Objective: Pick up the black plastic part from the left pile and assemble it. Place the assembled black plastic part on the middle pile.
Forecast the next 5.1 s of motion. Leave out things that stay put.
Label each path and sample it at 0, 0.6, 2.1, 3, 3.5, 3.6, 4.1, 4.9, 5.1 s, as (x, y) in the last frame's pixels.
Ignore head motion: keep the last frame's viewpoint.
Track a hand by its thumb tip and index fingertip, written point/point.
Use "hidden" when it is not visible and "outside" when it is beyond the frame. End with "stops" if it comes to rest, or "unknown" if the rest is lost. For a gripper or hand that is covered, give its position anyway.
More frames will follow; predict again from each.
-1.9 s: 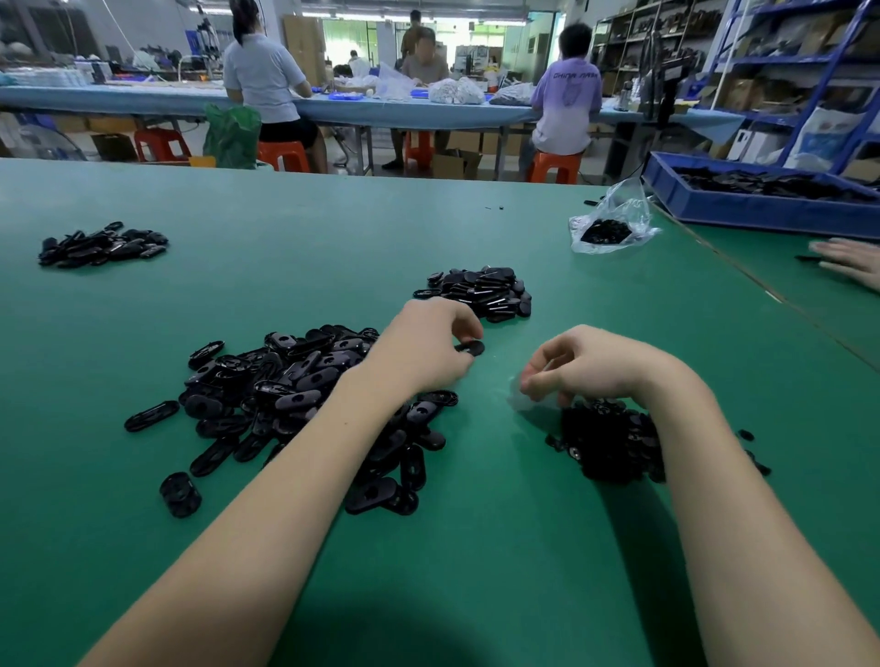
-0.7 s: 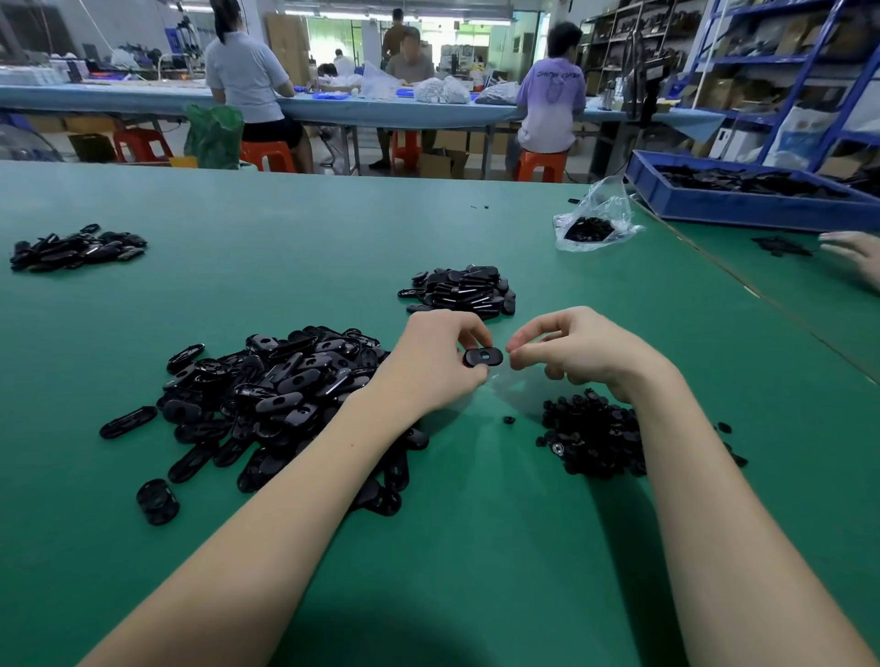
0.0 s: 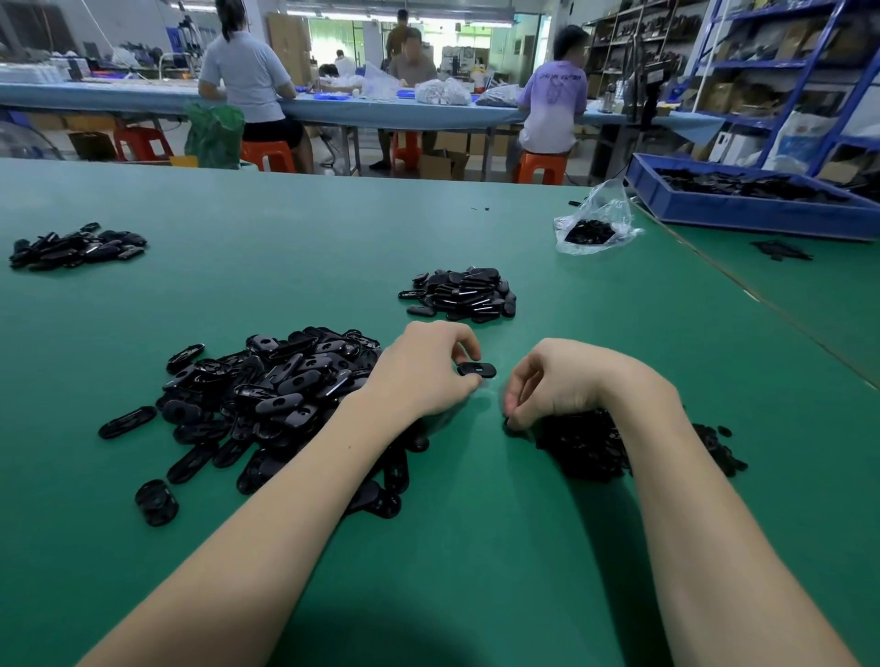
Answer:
black oval plastic part: (477, 370) (480, 366) (492, 344) (486, 344) (479, 349) (477, 344) (468, 286) hidden hidden
small round black insert: (510, 425) (493, 364) hidden hidden hidden hidden hidden hidden hidden
left hand: (483, 375)/(480, 359) (484, 372)/(488, 358) (497, 359)/(504, 337) (486, 358)/(488, 343) (482, 362)/(484, 346) (480, 355)/(482, 341) (470, 287)/(474, 282) (420, 312)/(440, 319) (412, 339)/(422, 334)
right hand: (510, 430)/(504, 418) (504, 369)/(497, 369) (500, 354)/(502, 348) (496, 358)/(501, 353) (486, 359)/(500, 360) (485, 355)/(499, 358) (501, 342)/(510, 345) (492, 347)/(496, 350) (485, 357)/(490, 361)

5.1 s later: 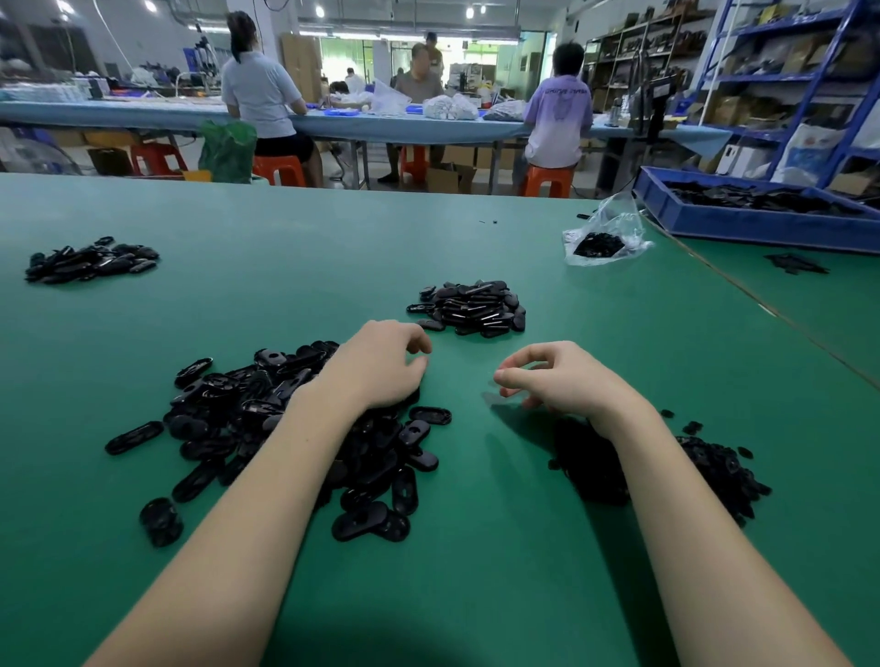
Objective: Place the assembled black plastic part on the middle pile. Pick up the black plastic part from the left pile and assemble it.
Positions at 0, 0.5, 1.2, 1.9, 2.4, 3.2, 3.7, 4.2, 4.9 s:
black oval plastic part: hidden (423, 368) (500, 376) (500, 378) (510, 379) (513, 380) (510, 374) (494, 367) (495, 370)
left hand: (420, 354)/(431, 349) (411, 355)/(427, 349) (484, 384)/(504, 361) (495, 385)/(493, 360) (496, 393)/(507, 375) (495, 383)/(511, 371) (499, 384)/(507, 368) (497, 382)/(494, 366) (499, 381)/(498, 368)
right hand: (495, 373)/(500, 377) (511, 365)/(515, 370) (566, 416)/(563, 415) (528, 387)/(533, 385) (521, 379)/(519, 374) (514, 377)/(525, 363) (507, 369)/(520, 376) (501, 374)/(515, 374) (504, 377)/(517, 377)

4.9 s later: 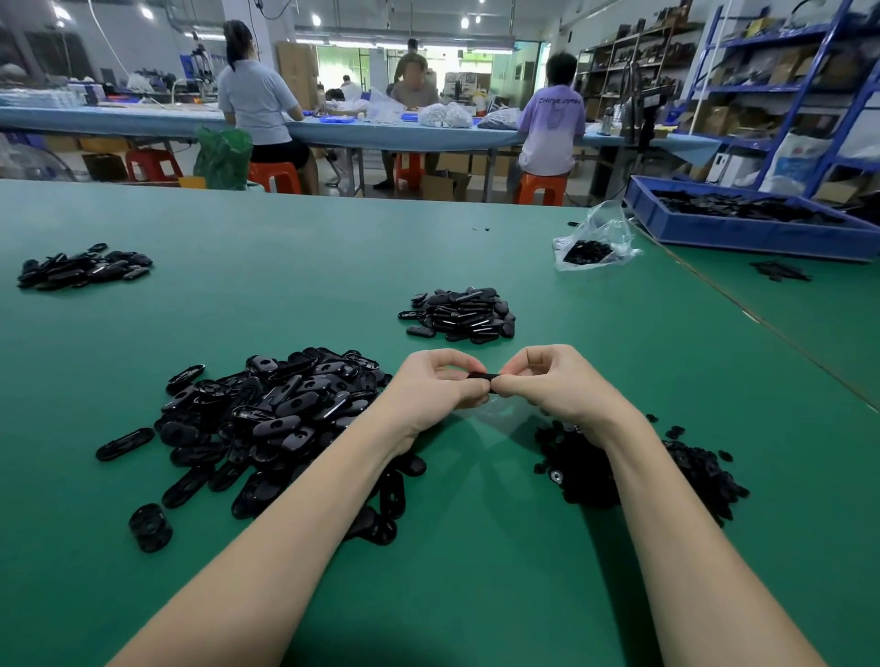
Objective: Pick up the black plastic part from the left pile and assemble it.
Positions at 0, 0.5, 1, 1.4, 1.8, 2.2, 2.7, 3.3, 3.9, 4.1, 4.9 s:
black oval plastic part: (483, 377) (471, 326) hidden hidden hidden hidden hidden hidden hidden hidden hidden
black oval plastic part: hidden hidden hidden hidden hidden hidden (474, 362) (493, 354) (485, 352) (483, 352) (484, 369)
small round black insert: hidden hidden hidden hidden hidden hidden hidden hidden hidden (536, 432) (495, 371)
left hand: (486, 387)/(485, 375) (471, 328)/(468, 317) (475, 288)/(474, 288) (473, 320)/(468, 304) (441, 372)/(439, 357) (416, 395)/(418, 373) (465, 350)/(478, 342) (486, 355)/(480, 349) (462, 366)/(477, 348) (462, 368)/(473, 351) (483, 372)/(497, 353)
right hand: (492, 383)/(503, 383) (511, 360)/(513, 365) (502, 369)/(501, 375) (502, 371)/(501, 376) (495, 383)/(496, 389) (493, 382)/(494, 390) (482, 360)/(484, 357) (511, 361)/(513, 364) (538, 430)/(541, 428) (536, 430)/(539, 426) (503, 372)/(501, 369)

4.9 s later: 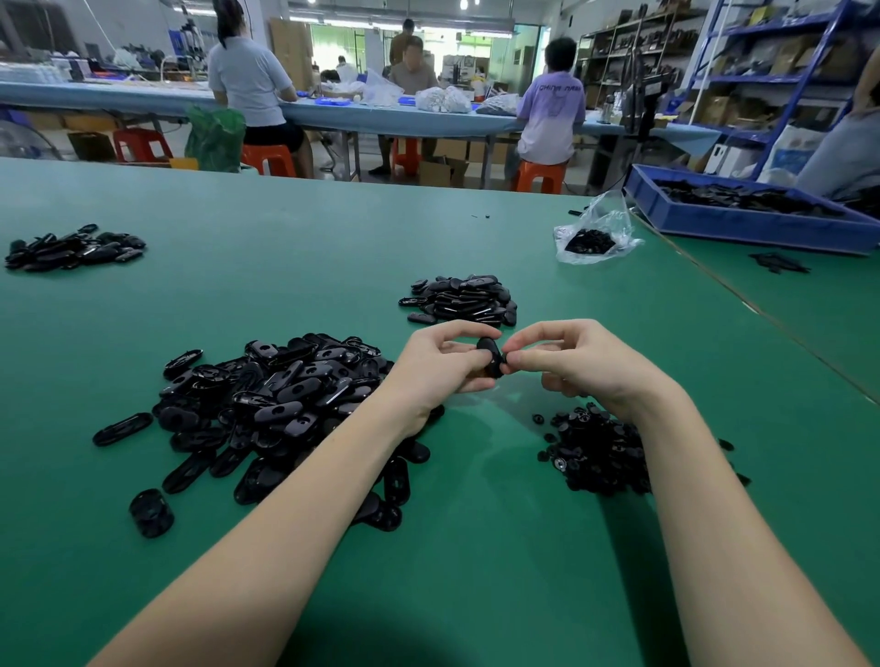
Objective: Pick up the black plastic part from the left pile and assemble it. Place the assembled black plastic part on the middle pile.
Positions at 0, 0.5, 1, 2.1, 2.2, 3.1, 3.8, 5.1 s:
black oval plastic part: (490, 356) (500, 347) (499, 348) (490, 346) (487, 345) (480, 354) (458, 294) hidden
left hand: (488, 359)/(503, 340) (493, 352)/(497, 332) (501, 364)/(502, 339) (489, 356)/(485, 341) (487, 359)/(481, 344) (484, 366)/(474, 353) (465, 295)/(464, 293) (462, 347)/(474, 357)
right hand: (508, 359)/(506, 356) (512, 346)/(514, 342) (504, 349)/(510, 345) (496, 346)/(500, 345) (492, 351)/(500, 352) (486, 361)/(501, 362) (505, 342)/(505, 352) (491, 365)/(494, 371)

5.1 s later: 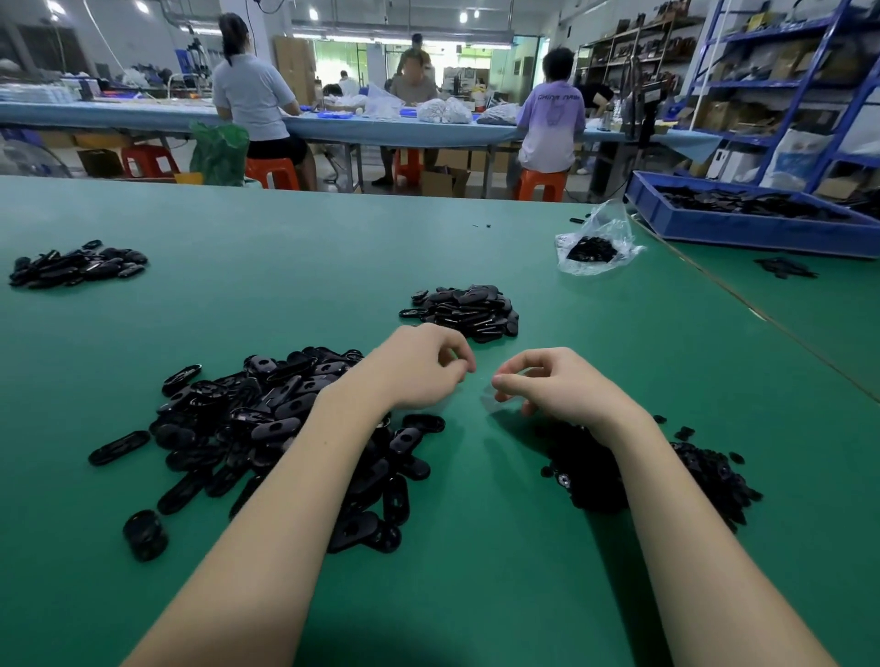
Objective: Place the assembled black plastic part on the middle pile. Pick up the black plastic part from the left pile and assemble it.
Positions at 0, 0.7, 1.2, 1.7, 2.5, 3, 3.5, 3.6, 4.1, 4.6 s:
black oval plastic part: hidden hidden (441, 415) (506, 379) (493, 373) (498, 369) (499, 373) (499, 375) (491, 372) (481, 376)
small round black insert: hidden hidden hidden hidden (531, 385) (509, 368) hidden hidden hidden hidden
left hand: (462, 360)/(475, 370) (423, 358)/(450, 372) (429, 360)/(453, 372) (484, 371)/(501, 370) (470, 372)/(489, 363) (483, 375)/(492, 362) (487, 376)/(493, 367) (485, 377)/(493, 368) (486, 382)/(491, 371) (485, 391)/(487, 377)
right hand: (493, 378)/(495, 384) (425, 450)/(399, 433) (451, 433)/(448, 410) (518, 398)/(524, 384) (533, 382)/(527, 383) (514, 371)/(513, 369) (498, 371)/(511, 365) (497, 372)/(510, 363) (494, 379)/(502, 379) (488, 384)/(502, 386)

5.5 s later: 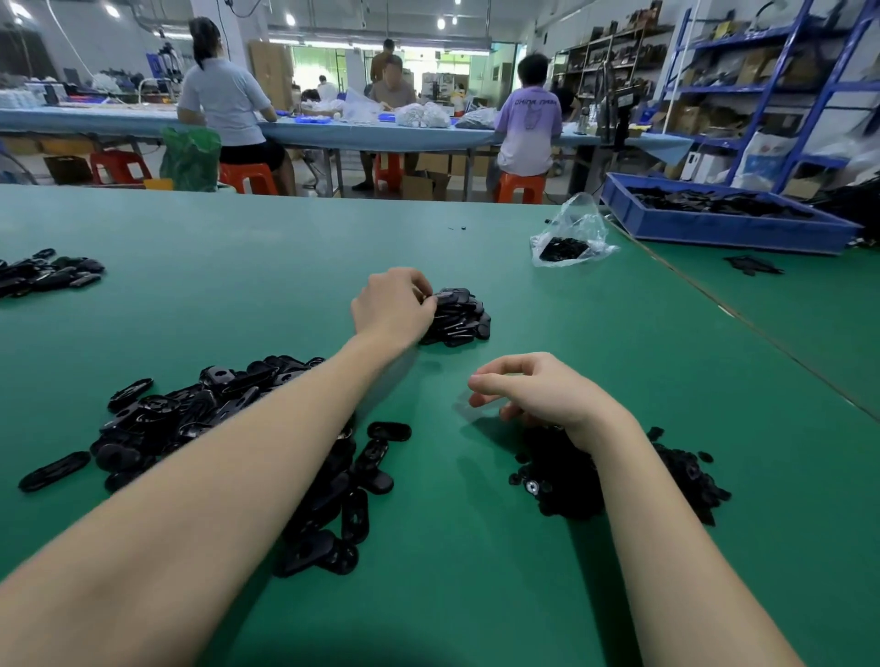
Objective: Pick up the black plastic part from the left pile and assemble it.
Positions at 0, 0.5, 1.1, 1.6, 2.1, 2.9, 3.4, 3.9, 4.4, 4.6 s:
black oval plastic part: hidden hidden (385, 434) (420, 402) (455, 384) (454, 375) (456, 366) (456, 364) (453, 365) (450, 357)
small round black insert: hidden hidden hidden hidden hidden (484, 379) (469, 364) hidden hidden hidden
left hand: (430, 293)/(430, 292) (440, 286)/(439, 284) (418, 352)/(422, 360) (425, 349)/(433, 361) (448, 371)/(456, 374) (438, 380)/(453, 369) (442, 378)/(454, 359) (446, 377)/(456, 354) (453, 378)/(459, 359) (452, 366)/(455, 351)
right hand: (469, 378)/(472, 386) (466, 387)/(469, 393) (402, 446)/(382, 433) (425, 395)/(420, 401) (497, 409)/(510, 418) (488, 376)/(482, 378) (474, 355)/(472, 359) (462, 350)/(463, 348) (454, 366)/(466, 366) (454, 361)/(465, 357)

